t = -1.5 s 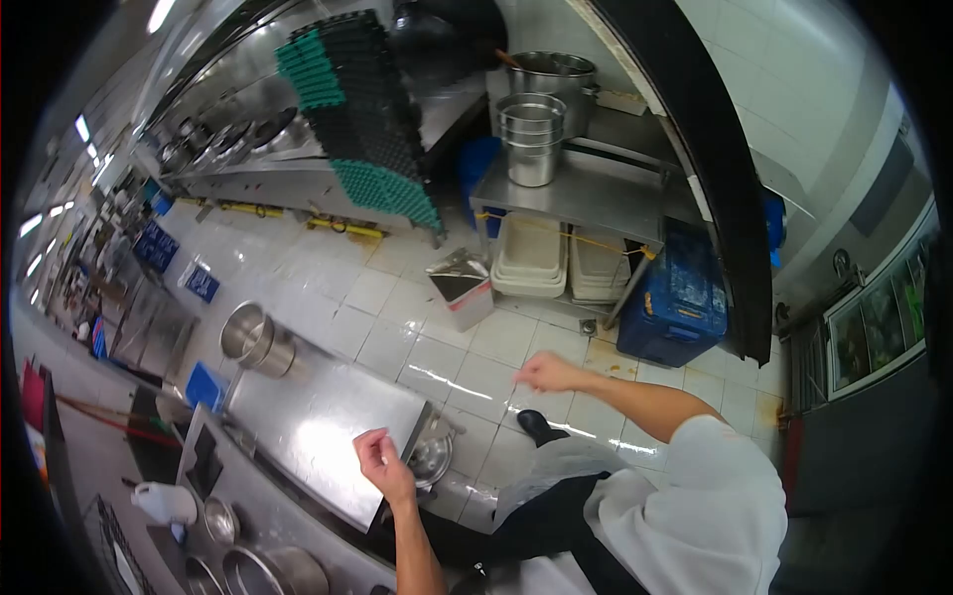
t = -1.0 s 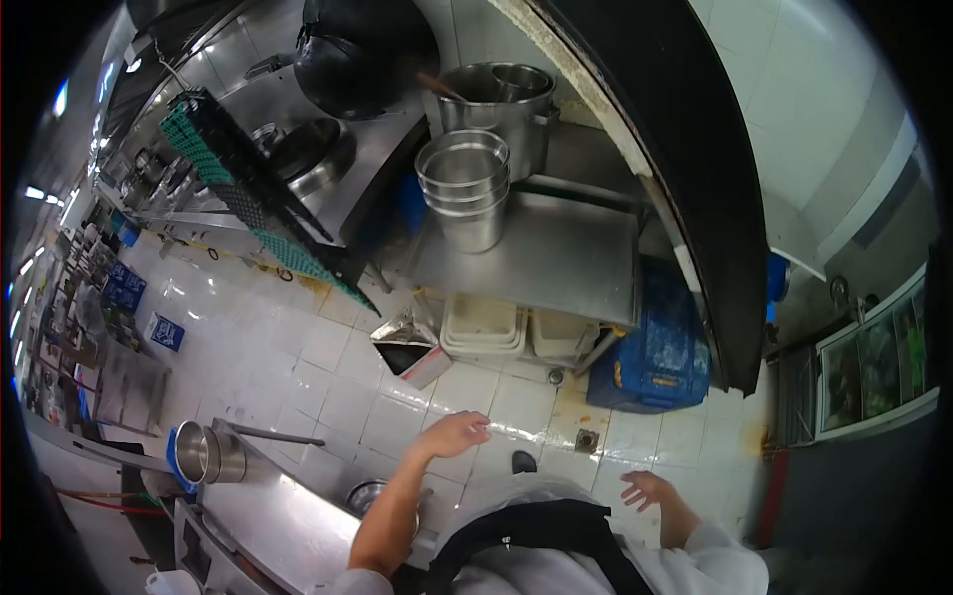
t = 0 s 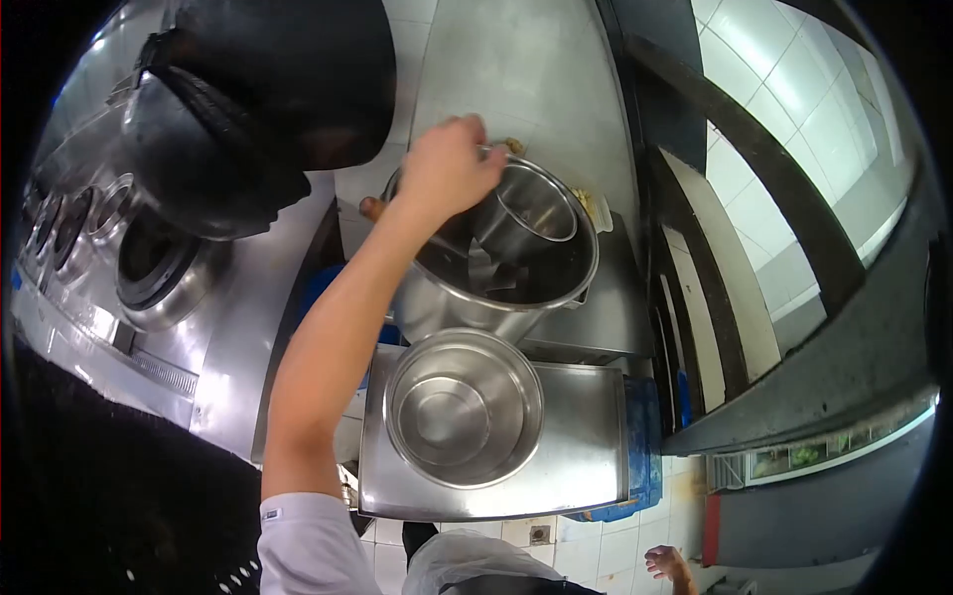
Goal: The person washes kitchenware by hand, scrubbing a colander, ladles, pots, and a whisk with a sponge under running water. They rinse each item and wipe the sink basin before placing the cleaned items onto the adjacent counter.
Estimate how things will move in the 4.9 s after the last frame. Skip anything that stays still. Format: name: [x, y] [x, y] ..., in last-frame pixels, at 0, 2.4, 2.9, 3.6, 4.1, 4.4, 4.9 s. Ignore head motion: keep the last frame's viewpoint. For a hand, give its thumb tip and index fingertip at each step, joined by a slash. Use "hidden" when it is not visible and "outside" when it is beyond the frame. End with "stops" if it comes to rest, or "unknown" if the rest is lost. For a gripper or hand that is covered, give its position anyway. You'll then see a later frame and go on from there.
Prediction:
small steel pot: [524, 213] [593, 490] hidden hidden hidden hidden hidden
left hand: [497, 153]/[475, 142] [616, 594]/[614, 590] unknown
right hand: [647, 557]/[646, 557] outside unknown

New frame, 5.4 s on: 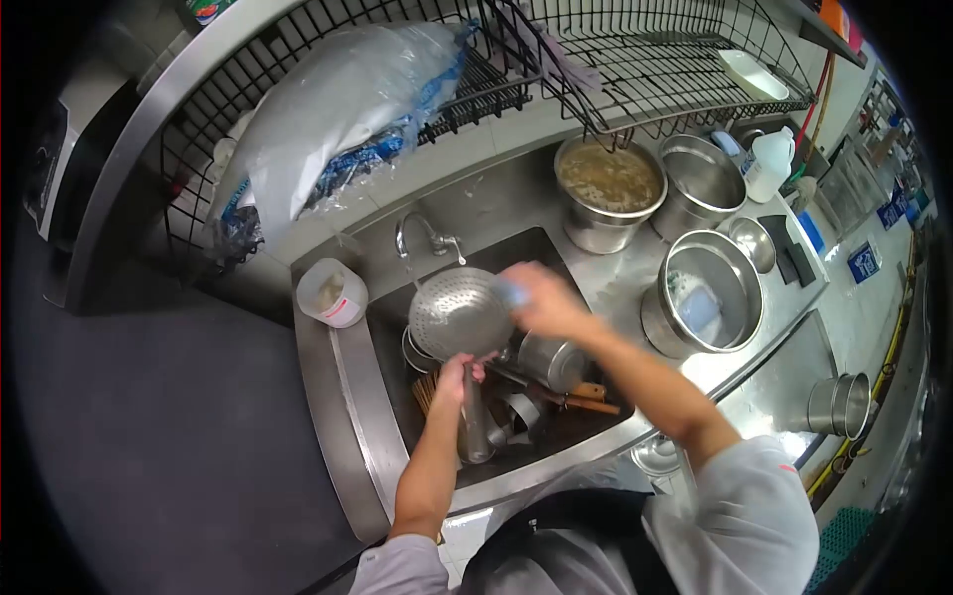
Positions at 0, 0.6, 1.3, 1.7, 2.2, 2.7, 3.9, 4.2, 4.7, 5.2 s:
perforated steel colander with handle: [460, 314] [449, 332] [439, 328] [451, 330] [453, 322] [435, 331] [339, 334] [371, 317] [411, 320] [369, 285]
blue sponge: [514, 293] [440, 349] [456, 361] [442, 324] [486, 368] hidden [466, 351] [485, 392] [531, 369] [692, 307]
left hand: [469, 355]/[481, 352] [442, 373]/[457, 372] [441, 376]/[449, 368] [452, 369]/[456, 361] [410, 331]/[422, 320] [429, 355]/[422, 333] [345, 373]/[355, 353] [392, 340]/[399, 321] [441, 346]/[452, 337] [387, 318]/[397, 312]
right hand: [520, 308]/[506, 279] [449, 346]/[429, 333] [464, 359]/[451, 346] [441, 330]/[439, 308] [475, 345]/[475, 340] [435, 278]/[433, 282] [470, 372]/[478, 348] [484, 422]/[483, 405] [522, 395]/[534, 379] [500, 347]/[496, 308]

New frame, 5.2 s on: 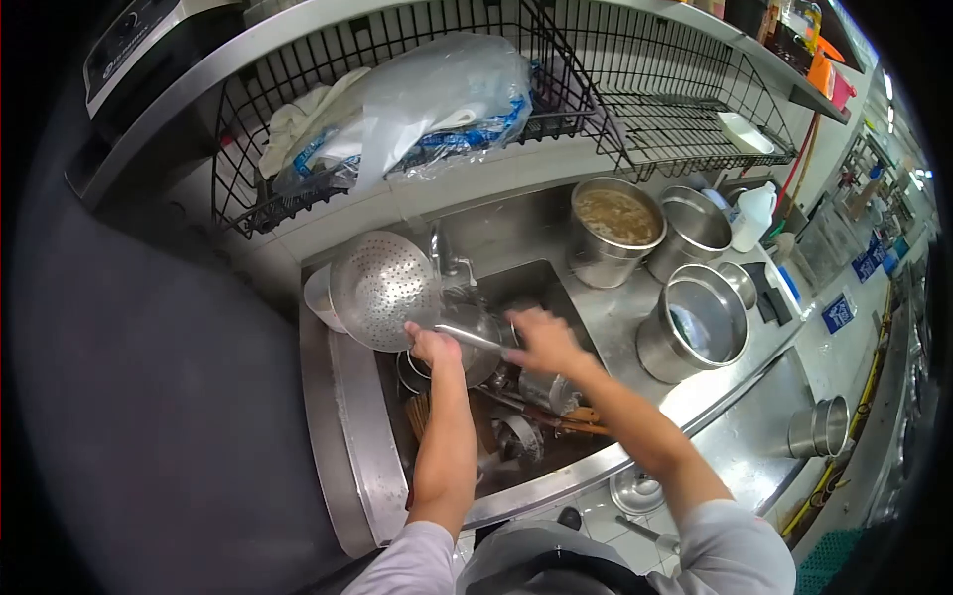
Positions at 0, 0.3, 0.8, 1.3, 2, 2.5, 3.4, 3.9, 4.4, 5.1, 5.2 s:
perforated steel colander with handle: [384, 290] [318, 295] [440, 328] [492, 343] [745, 456] [749, 442] [755, 408] stops
perforated steel colander with handle: [474, 345] hidden hidden hidden [482, 339] [456, 325] [483, 338] [491, 333] [451, 325] [437, 339] [460, 340]
blue sponge: [686, 326] [686, 326] [686, 326] [686, 326] [686, 326] hidden hidden [561, 290] [419, 350] [450, 327] [434, 318]
left hand: [401, 322]/[407, 320] [362, 311]/[366, 312] [408, 348]/[421, 338] [476, 414]/[461, 395] [476, 408]/[462, 402] [459, 388]/[467, 372] [475, 370]/[491, 385] [493, 373]/[493, 364] [457, 370]/[459, 358] [448, 381]/[451, 374] [464, 381]/[467, 373]
right hand: [517, 354]/[515, 317] [421, 302]/[416, 284] [544, 321]/[536, 307] [618, 359]/[615, 348] [706, 500]/[703, 505] [686, 341]/[677, 326] [665, 353]/[653, 332] [572, 306]/[560, 270] [437, 351]/[424, 345] [458, 350]/[441, 329] [446, 348]/[431, 322]

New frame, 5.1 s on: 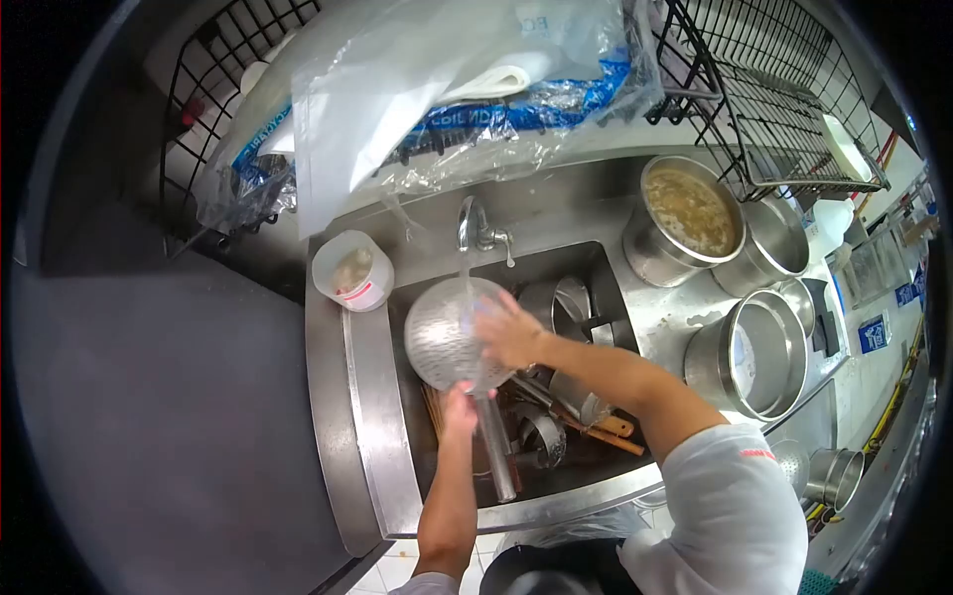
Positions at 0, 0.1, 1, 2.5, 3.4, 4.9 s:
perforated steel colander with handle: [462, 335] [488, 338] [443, 333] [480, 345] [438, 357] [375, 316]
blue sponge: [479, 315] [462, 301] [482, 336] hidden [446, 287] [473, 342]
left hand: [471, 379]/[475, 369] [490, 382]/[494, 369] [451, 383]/[440, 355] [474, 366]/[467, 341] [436, 384]/[427, 356] [380, 375]/[389, 376]
right hand: [486, 349]/[468, 322] [472, 343]/[456, 311] [482, 366]/[471, 338] [458, 287]/[459, 287] [445, 294]/[439, 290] [465, 371]/[457, 353]

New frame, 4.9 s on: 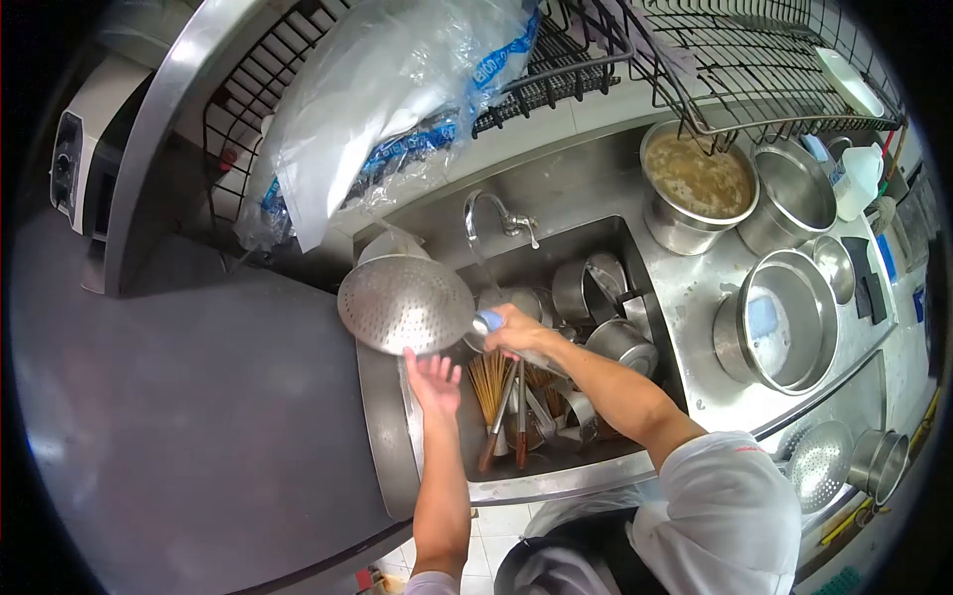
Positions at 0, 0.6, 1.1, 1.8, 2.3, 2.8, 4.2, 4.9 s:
perforated steel colander with handle: [405, 303] [398, 319] [385, 286] [400, 295] [481, 297] [473, 281] [731, 424] [833, 462]
blue sponge: [488, 320] [458, 312] [477, 284] [544, 288] hidden hidden hidden [786, 315]
left hand: [414, 354]/[426, 356] [436, 335]/[462, 316] [426, 294]/[448, 277] [451, 279]/[467, 289] [548, 309]/[565, 311] [522, 285]/[539, 272] [541, 298]/[540, 291] [520, 385]/[507, 376]
right hand: [486, 346]/[481, 331] [444, 316]/[461, 315] [486, 294]/[475, 269] [522, 319]/[521, 279] [788, 331]/[815, 312] [550, 351]/[556, 334] [706, 553]/[719, 551] [797, 482]/[786, 485]

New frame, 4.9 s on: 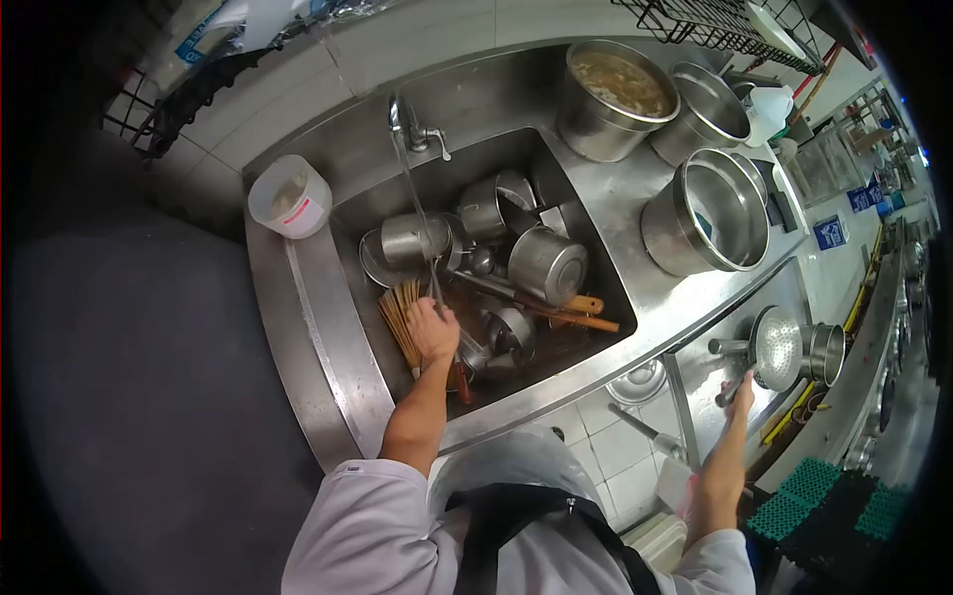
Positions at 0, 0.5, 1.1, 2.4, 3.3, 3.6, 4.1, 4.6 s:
blue sponge: [703, 220] [698, 222] [683, 226] [599, 173] [427, 232] [430, 263] [404, 264] [429, 196]
steel ladle with reddish wooden handle: [412, 239] [411, 237] [440, 293] stops
long-handled steel ladle: hidden hidden hidden [437, 232] [423, 237] [428, 254] [409, 230] [414, 198]
left hand: [446, 311]/[429, 303] [446, 322]/[425, 323] [397, 334]/[376, 298] [450, 332]/[470, 316] [431, 358]/[414, 340] [415, 368]/[401, 347] [409, 355]/[395, 333] [431, 333]/[415, 326]
right hand: [747, 369]/[736, 374] [701, 229]/[693, 204] [711, 217]/[700, 202] [635, 174]/[616, 144] [431, 230]/[433, 207] [445, 260]/[432, 259] [410, 249]/[404, 252] [428, 190]/[443, 165]

